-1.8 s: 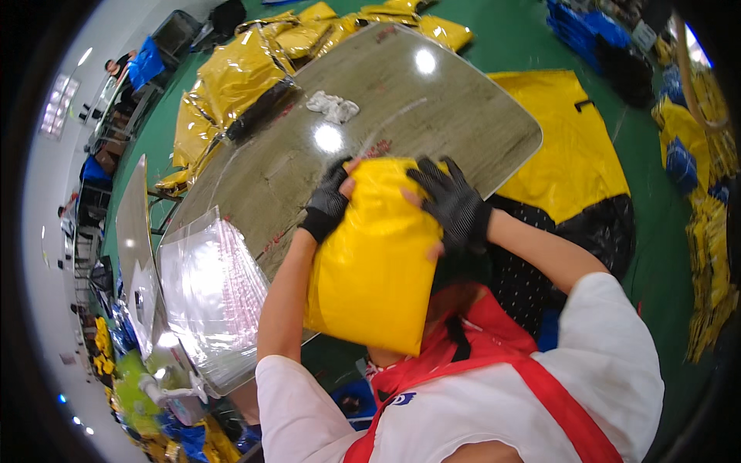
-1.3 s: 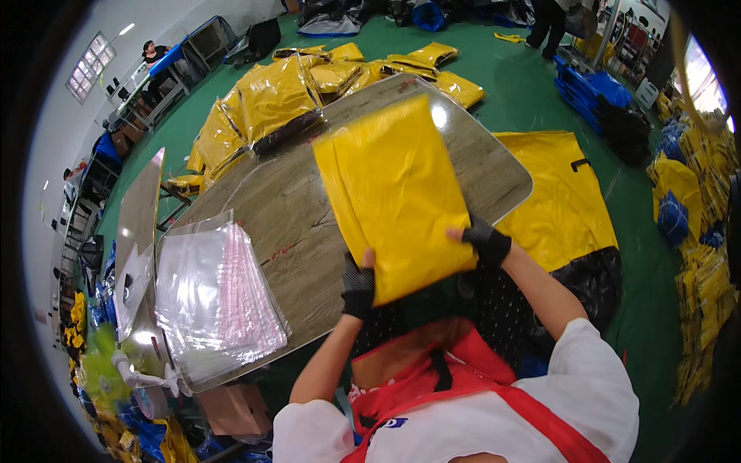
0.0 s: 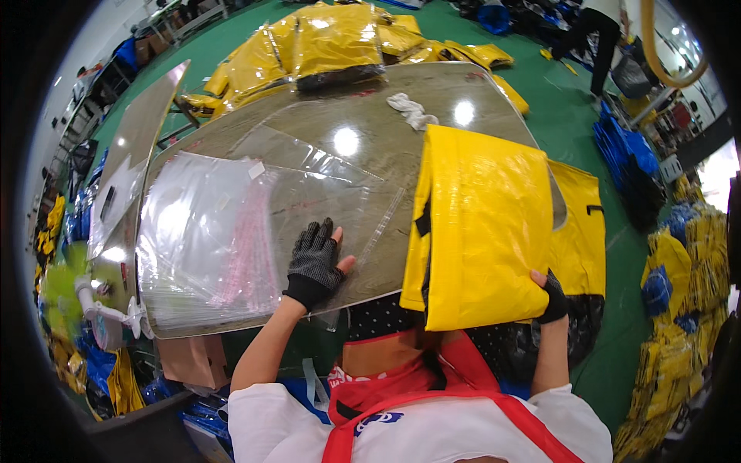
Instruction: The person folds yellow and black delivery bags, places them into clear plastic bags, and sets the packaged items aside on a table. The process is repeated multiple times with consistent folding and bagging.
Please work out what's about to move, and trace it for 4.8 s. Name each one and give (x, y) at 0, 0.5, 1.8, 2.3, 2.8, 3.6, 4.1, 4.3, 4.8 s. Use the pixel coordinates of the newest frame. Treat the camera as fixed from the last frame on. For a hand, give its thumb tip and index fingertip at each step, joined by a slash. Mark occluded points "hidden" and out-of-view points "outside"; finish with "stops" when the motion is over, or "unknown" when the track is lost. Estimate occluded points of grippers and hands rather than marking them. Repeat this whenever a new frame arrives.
folded yellow delivery bag: (480, 228) (450, 282) (399, 323) (406, 316) (406, 305) (442, 328) (408, 350) (419, 350) (425, 349)
clear plastic bag: (318, 214) (309, 227) (361, 205) (415, 192) (437, 186) (485, 261) (436, 298) (455, 290) (457, 324)
left hand: (345, 255)/(334, 226) (340, 243)/(340, 220) (367, 280)/(370, 245) (353, 285)/(350, 250) (338, 280)/(334, 252) (377, 358)/(370, 319) (361, 353)/(363, 324) (353, 351)/(360, 325) (375, 361)/(376, 324)
right hand: (532, 276)/(522, 256) (508, 311)/(496, 287) (416, 203)/(417, 209) (454, 232)/(456, 245) (446, 254)/(441, 258) (504, 323)/(490, 293) (461, 373)/(459, 340) (466, 354)/(466, 326) (469, 378)/(462, 337)

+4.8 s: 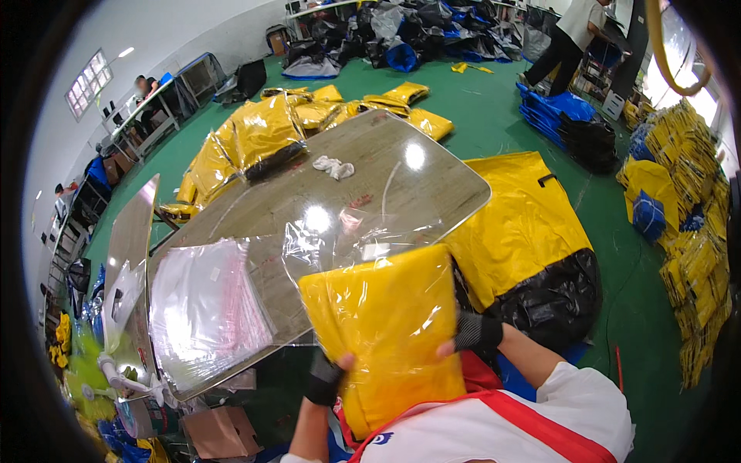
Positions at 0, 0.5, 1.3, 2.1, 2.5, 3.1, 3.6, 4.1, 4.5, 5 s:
folded yellow delivery bag: (384, 333) (370, 337) (376, 333) (386, 327) (332, 254) (356, 237) (371, 166) (420, 214) (416, 235) (376, 314)
clear plastic bag: (370, 284) (360, 298) (371, 314) (381, 323) (296, 248) (340, 235) (366, 161) (418, 213) (411, 220) (372, 306)
left hand: (342, 350)/(343, 327) (320, 334)/(333, 317) (362, 416)/(363, 381) (390, 405)/(377, 377) (398, 321)/(390, 307) (472, 301)/(470, 237) (453, 331)/(451, 305) (370, 256)/(320, 191) (205, 213)/(227, 192) (287, 236)/(302, 241)
right hand: (433, 347)/(417, 316) (419, 337)/(410, 299) (445, 391)/(436, 344) (452, 397)/(447, 347) (425, 289)/(439, 232) (435, 251)/(432, 230) (470, 197)/(461, 184) (491, 194)/(483, 173) (491, 170)/(470, 156) (389, 204)/(400, 207)

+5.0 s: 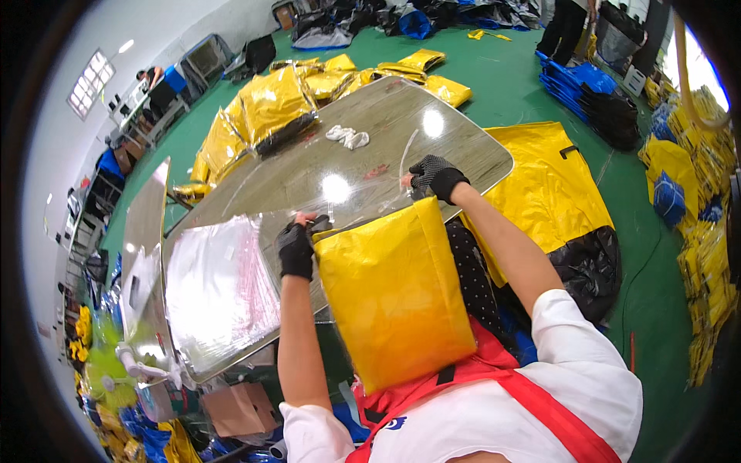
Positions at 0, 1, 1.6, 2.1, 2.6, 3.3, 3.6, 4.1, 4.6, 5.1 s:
folded yellow delivery bag: (394, 292) (374, 269) (386, 273) (385, 267) (376, 264) (372, 263) (362, 266) (335, 264) (260, 55) hidden
clear plastic bag: (390, 284) (371, 261) (385, 268) (385, 265) (376, 262) (372, 262) (362, 264) (333, 262) (260, 55) hidden
left hand: (301, 214)/(317, 217) (310, 217)/(299, 210) (376, 216)/(356, 192) (337, 235)/(332, 236) (328, 242)/(318, 241) (308, 265)/(305, 262) (342, 239)/(333, 215) (233, 282)/(219, 274) (233, 251)/(218, 240) (409, 162)/(395, 137)
right hand: (408, 178)/(419, 180) (463, 82)/(467, 86) (393, 202)/(390, 207) (407, 229)/(395, 219) (409, 227)/(397, 221) (417, 224)/(404, 219) (362, 226)/(351, 213) (366, 199)/(363, 193) (390, 107)/(388, 108) (466, 243)/(482, 230)

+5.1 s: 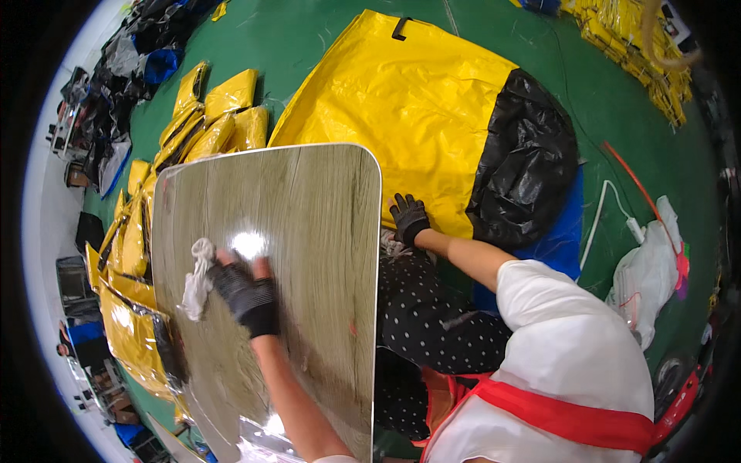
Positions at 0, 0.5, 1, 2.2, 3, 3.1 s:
white rag: (198, 279) (198, 279) (204, 296) (213, 337) hidden hidden
large yellow and black delivery bag: (428, 133) (428, 133) (408, 116) (437, 105) hidden hidden
left hand: (261, 263)/(222, 256) (457, 262)/(436, 219) (204, 294)/(197, 302) (280, 302)/(263, 293) (213, 391)/(192, 380) (208, 392)/(191, 379)
right hand: (393, 230)/(395, 200) (372, 209)/(374, 201) (365, 204)/(366, 191) (414, 75)/(409, 85) (392, 444)/(385, 440) (398, 445)/(392, 441)

